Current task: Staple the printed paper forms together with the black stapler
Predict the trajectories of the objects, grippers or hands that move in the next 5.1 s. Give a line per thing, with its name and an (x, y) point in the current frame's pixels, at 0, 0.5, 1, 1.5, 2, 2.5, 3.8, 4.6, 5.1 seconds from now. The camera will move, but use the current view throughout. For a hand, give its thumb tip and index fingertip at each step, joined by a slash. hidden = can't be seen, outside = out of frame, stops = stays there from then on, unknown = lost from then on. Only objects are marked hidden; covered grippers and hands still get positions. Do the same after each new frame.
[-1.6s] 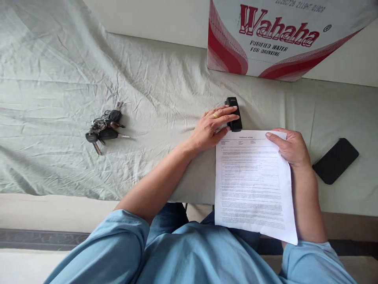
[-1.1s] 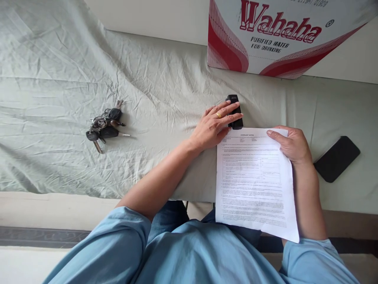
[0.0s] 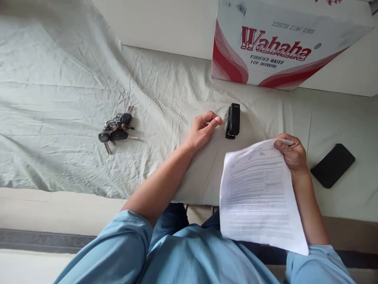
stack of printed paper forms: (259, 194) (247, 155) (255, 145) (247, 151) (245, 151) (246, 149) (238, 103) (268, 128) (250, 162)
left hand: (222, 118)/(224, 124) (233, 133)/(216, 134) (221, 112)/(216, 130) (218, 113)/(217, 132) (219, 115)/(226, 131) (221, 114)/(224, 131) (184, 95)/(195, 94) (216, 135)/(213, 129) (219, 128)/(203, 134)
right hand: (271, 140)/(273, 142) (280, 129)/(282, 129) (289, 126)/(292, 127) (277, 128)/(280, 129) (276, 128)/(276, 127) (286, 127)/(289, 132) unknown

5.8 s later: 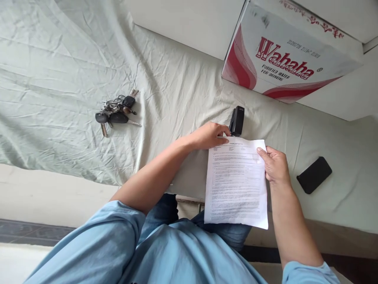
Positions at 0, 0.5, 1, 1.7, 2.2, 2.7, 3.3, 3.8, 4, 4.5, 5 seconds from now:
stack of printed paper forms: (237, 181) (240, 178) (241, 179) (241, 158) stops
black stapler: (237, 121) (237, 121) (236, 122) (241, 109) stops
left hand: (225, 141)/(227, 141) (218, 128)/(228, 119) (218, 134)/(238, 133) (234, 124)/(215, 137) (231, 121)/(222, 133) unknown
right hand: (253, 147)/(258, 156) (260, 147)/(263, 153) (263, 146)/(262, 149) (270, 137)/(273, 136) (274, 139)/(279, 142) (280, 138)/(279, 140) (277, 137)/(275, 140) (280, 137)/(278, 145) stops

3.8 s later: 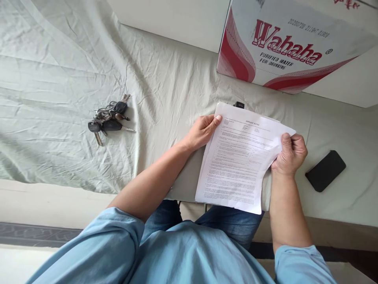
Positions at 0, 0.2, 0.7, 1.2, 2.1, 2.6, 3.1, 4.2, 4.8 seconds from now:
stack of printed paper forms: (239, 158) (240, 158) (240, 159) (242, 158) (244, 159) (240, 161) (239, 160) (238, 166) (232, 157)
left hand: (225, 115)/(222, 131) (225, 114)/(223, 130) (229, 116)/(210, 131) (226, 114)/(209, 127) (225, 118)/(215, 123) (227, 117)/(215, 124) (227, 116)/(219, 123) (228, 120)/(215, 126) (221, 107)/(210, 120)
right hand: (285, 132)/(284, 141) (286, 132)/(285, 142) (287, 133)/(284, 141) (289, 132)/(286, 142) (294, 132)/(290, 143) (287, 133)/(285, 143) (285, 133)/(284, 142) (278, 133)/(277, 143) (263, 152)/(265, 141)

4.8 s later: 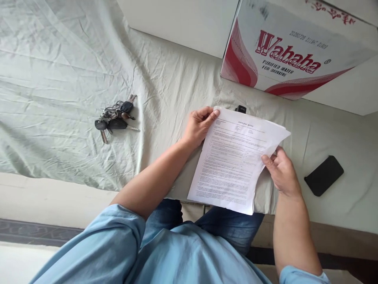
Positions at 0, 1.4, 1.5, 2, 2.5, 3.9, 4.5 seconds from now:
stack of printed paper forms: (233, 159) (280, 145) (286, 141) (259, 150) (245, 183) hidden (253, 195)
black stapler: (241, 110) (241, 110) (241, 110) (241, 110) (241, 110) (238, 121) (244, 111)
left hand: (224, 110)/(213, 123) (224, 131)/(218, 129) (222, 132)/(218, 129) (227, 127)/(208, 131) (229, 150)/(213, 150) (218, 130)/(238, 130) (227, 123)/(230, 124)

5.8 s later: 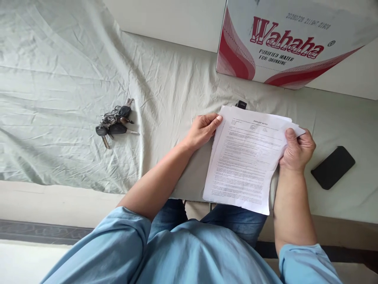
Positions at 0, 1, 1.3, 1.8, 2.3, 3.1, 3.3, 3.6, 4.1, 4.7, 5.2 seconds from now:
stack of printed paper forms: (246, 159) (245, 159) (245, 157) (245, 158) (244, 157) (244, 159) (244, 158) (243, 159) (238, 157) (243, 141) (275, 150)
left hand: (226, 116)/(212, 130) (229, 120)/(217, 133) (229, 118)/(215, 131) (229, 120)/(212, 131) (228, 119)/(216, 125) (226, 116)/(220, 125) (227, 117)/(221, 126) (227, 116)/(220, 126) (225, 112)/(214, 125) (207, 96)/(205, 112) (218, 132)/(213, 125)
right hand: (286, 127)/(289, 132) (286, 128)/(289, 131) (288, 128)/(291, 129) (288, 128)/(290, 130) (288, 128)/(289, 130) (286, 128)/(286, 136) (284, 128)/(288, 131) (284, 129)/(290, 127) (289, 127)/(295, 121) (266, 176)/(270, 168) (305, 183)/(338, 171)

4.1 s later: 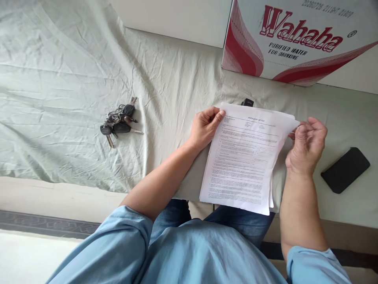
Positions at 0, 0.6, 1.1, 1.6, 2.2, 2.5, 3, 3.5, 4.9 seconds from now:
stack of printed paper forms: (245, 158) (250, 141) (285, 152) (268, 157) (263, 145) (251, 187) (248, 189) hidden (248, 153)
left hand: (232, 111)/(219, 124) (213, 94)/(210, 110) (223, 132)/(219, 125) (224, 136)/(225, 130) (230, 123)/(211, 130) (234, 148)/(220, 150) (228, 138)/(231, 138) (225, 127)/(237, 117) (238, 119)/(219, 132)
right hand: (300, 127)/(305, 121) (274, 178)/(277, 170) (317, 188)/(355, 176) (293, 166)/(297, 159) (292, 179)/(290, 169) (298, 175)/(292, 159) (272, 148)/(271, 151) unknown

